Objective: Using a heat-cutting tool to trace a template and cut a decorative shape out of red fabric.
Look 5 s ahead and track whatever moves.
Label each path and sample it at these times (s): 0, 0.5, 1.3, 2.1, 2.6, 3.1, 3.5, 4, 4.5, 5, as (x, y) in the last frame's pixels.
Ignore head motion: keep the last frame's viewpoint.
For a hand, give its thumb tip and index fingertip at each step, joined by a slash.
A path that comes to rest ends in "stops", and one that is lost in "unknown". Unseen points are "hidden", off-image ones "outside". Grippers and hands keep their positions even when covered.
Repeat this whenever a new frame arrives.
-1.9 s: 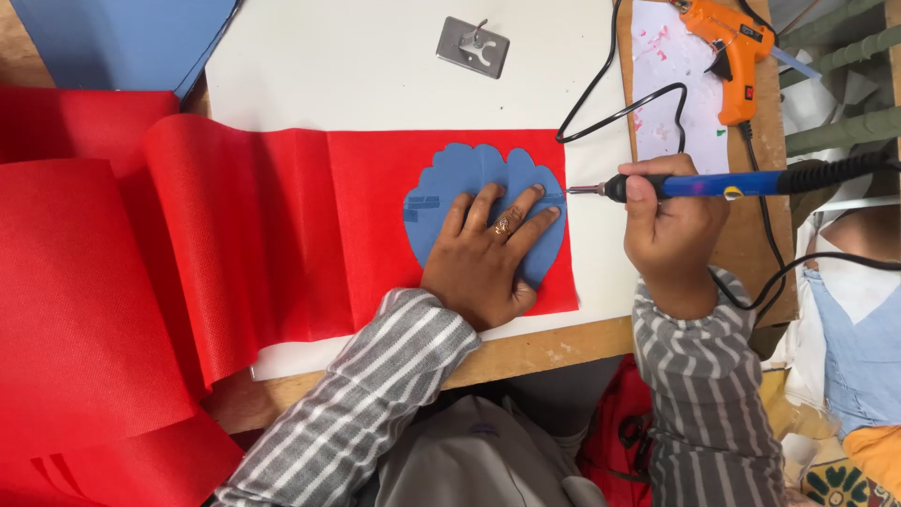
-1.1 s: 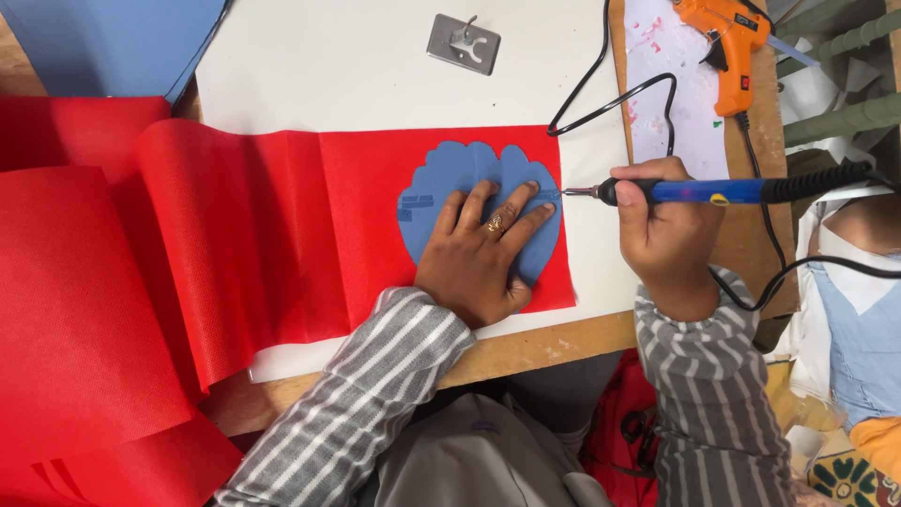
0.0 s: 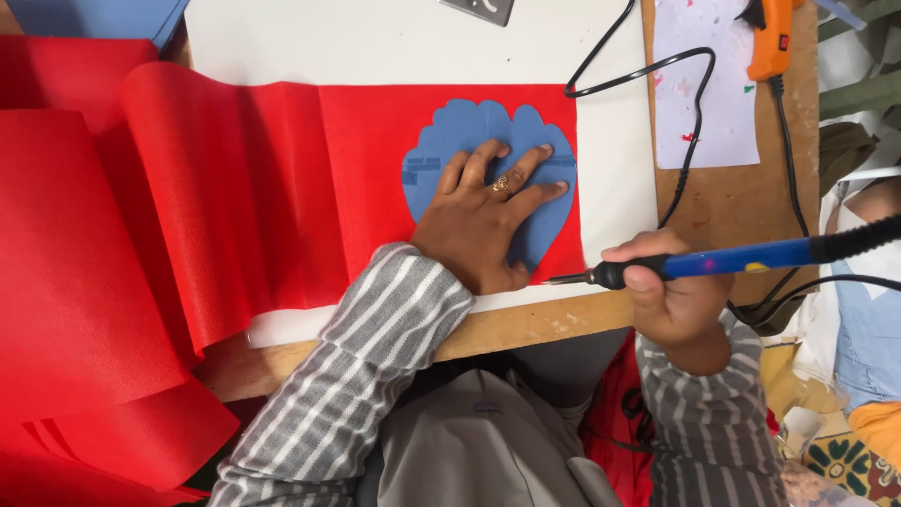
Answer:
blue soldering iron: (704, 263) (673, 276) (678, 275) (673, 271) (678, 256) (682, 248) (685, 237) (675, 251) (676, 256) (672, 258)
right hand: (635, 270)/(613, 255) (603, 283)/(591, 259) (610, 279)/(594, 257) (606, 276)/(593, 256) (611, 262)/(597, 248) (615, 254)/(599, 243) (617, 244)/(600, 236) (607, 259)/(593, 245) stops

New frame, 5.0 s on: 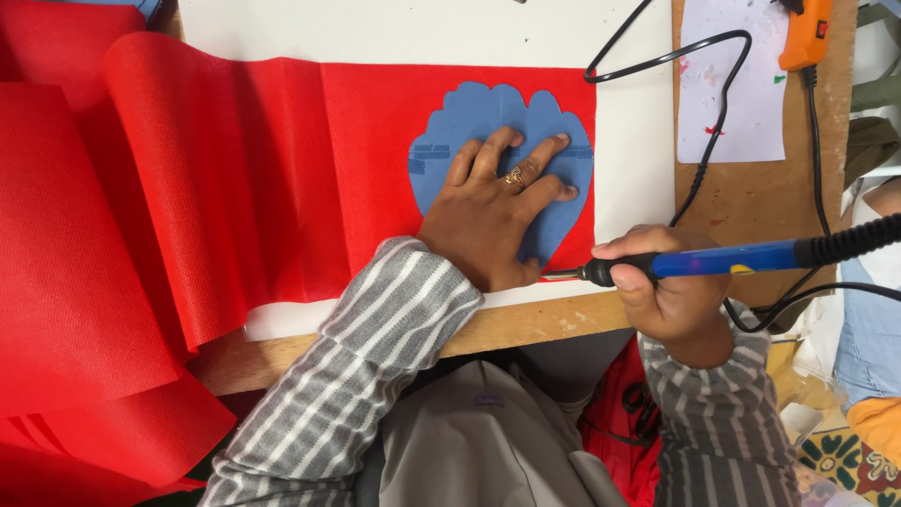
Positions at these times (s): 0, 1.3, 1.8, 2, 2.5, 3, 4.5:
blue soldering iron: (693, 262) (705, 250) (701, 252) (706, 249) (701, 252) (693, 261) (713, 237)
left hand: (530, 269)/(566, 195) (531, 270)/(566, 194) (530, 267)/(565, 195) (531, 267)/(565, 195) (531, 266)/(565, 194) (531, 268)/(565, 194) (530, 266)/(554, 212)
right hand: (621, 268)/(606, 248) (631, 253)/(614, 239) (629, 257)/(611, 245) (631, 255)/(615, 239) (627, 259)/(610, 244) (621, 270)/(602, 254) (641, 241)/(621, 230)

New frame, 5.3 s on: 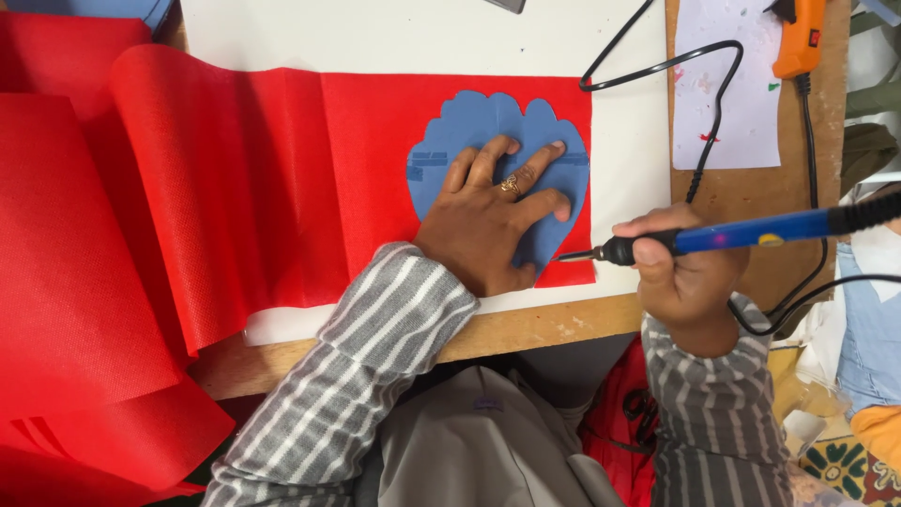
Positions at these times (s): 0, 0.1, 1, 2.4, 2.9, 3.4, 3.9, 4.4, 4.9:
blue soldering iron: (715, 237) (709, 243) (711, 238) (724, 217) (729, 213) stops
right hand: (644, 239)/(624, 231) (638, 247)/(618, 235) (639, 241)/(621, 232) (655, 217)/(630, 217) (662, 213)/(635, 214) (667, 211)/(638, 209) (659, 213)/(636, 211) (666, 204)/(643, 205) (665, 205)/(643, 206)

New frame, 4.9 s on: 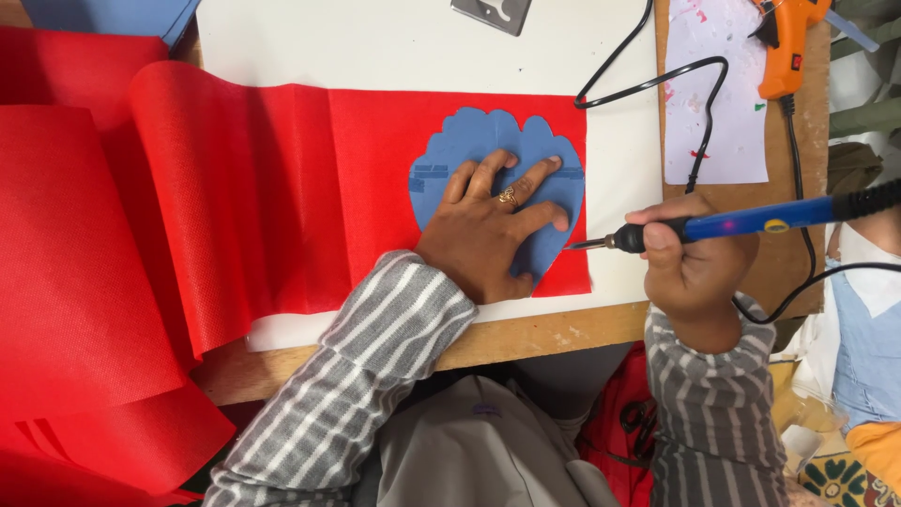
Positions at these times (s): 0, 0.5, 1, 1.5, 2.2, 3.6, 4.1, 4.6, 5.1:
blue soldering iron: (722, 224) (722, 224) (716, 230) (728, 215) (729, 214) (710, 209) (704, 177) (695, 202) (703, 193)
left hand: (526, 281)/(556, 229) (525, 279)/(556, 228) (527, 282)/(556, 228) (528, 279)/(559, 226) (529, 281)/(561, 224) (520, 268)/(564, 204) stops
right hand: (656, 219)/(636, 221) (656, 219)/(635, 219) (648, 227)/(630, 224) (665, 209)/(643, 211) (664, 208)/(643, 205) (637, 206)/(636, 204) (639, 184)/(644, 183) (628, 201)/(632, 201) (637, 188)/(641, 184)

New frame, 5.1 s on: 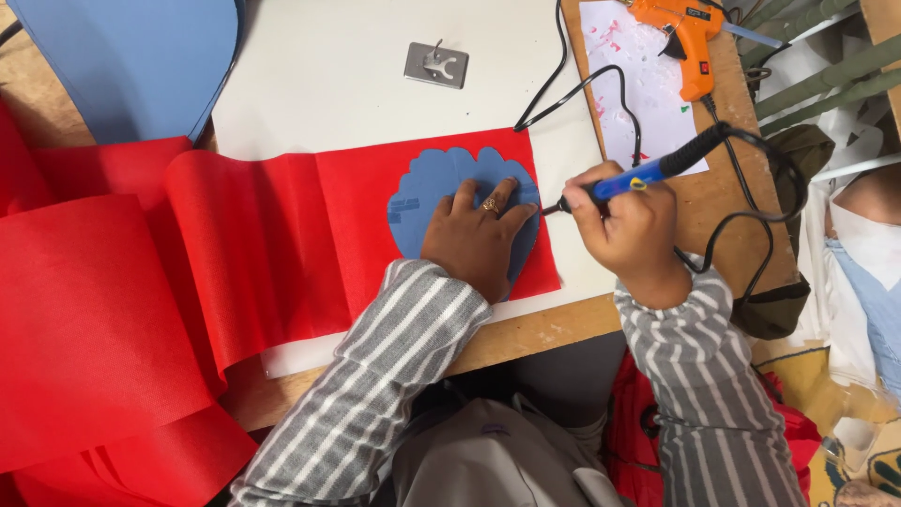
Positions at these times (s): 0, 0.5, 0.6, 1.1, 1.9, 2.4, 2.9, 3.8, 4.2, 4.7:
blue soldering iron: (621, 183) (634, 180) (632, 191) (634, 153) (631, 160) (626, 164) (618, 183) (630, 186) (625, 198) (627, 207)
right hand: (564, 188)/(572, 186) (574, 182)/(577, 184) (573, 198)/(578, 197) (577, 165)/(582, 172) (574, 164)/(575, 170) (566, 169)/(571, 173) (562, 182)/(570, 189) (566, 184)/(570, 182) (563, 197)/(570, 196) (566, 203)/(570, 202)

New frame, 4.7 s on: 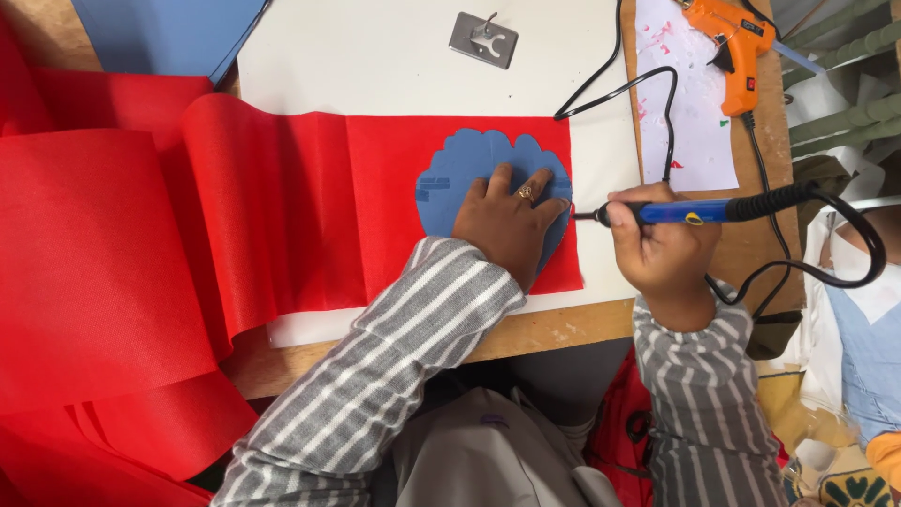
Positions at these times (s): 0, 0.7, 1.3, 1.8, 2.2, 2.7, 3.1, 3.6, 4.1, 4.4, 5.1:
blue soldering iron: (673, 213) (667, 233) (659, 240) (646, 280) (650, 281) (660, 268) (666, 247) (667, 184) (698, 174) (686, 177) (700, 174)
left hand: (516, 251)/(559, 205) (519, 246)/(560, 204) (522, 246)/(560, 203) (523, 242)/(560, 204) (516, 246)/(559, 207) (518, 249)/(559, 205) (518, 250)/(557, 205) (514, 250)/(558, 204) (511, 253)/(559, 205) (535, 246)/(561, 205) (537, 248)/(563, 203)
right hand: (611, 201)/(611, 200) (605, 235)/(605, 231) (596, 232)/(600, 227) (582, 277)/(583, 264) (584, 277)/(584, 263) (593, 267)/(587, 260) (600, 251)/(595, 248) (614, 200)/(595, 221) (651, 178)/(626, 196) (628, 192)/(605, 211) (635, 176)/(629, 179)

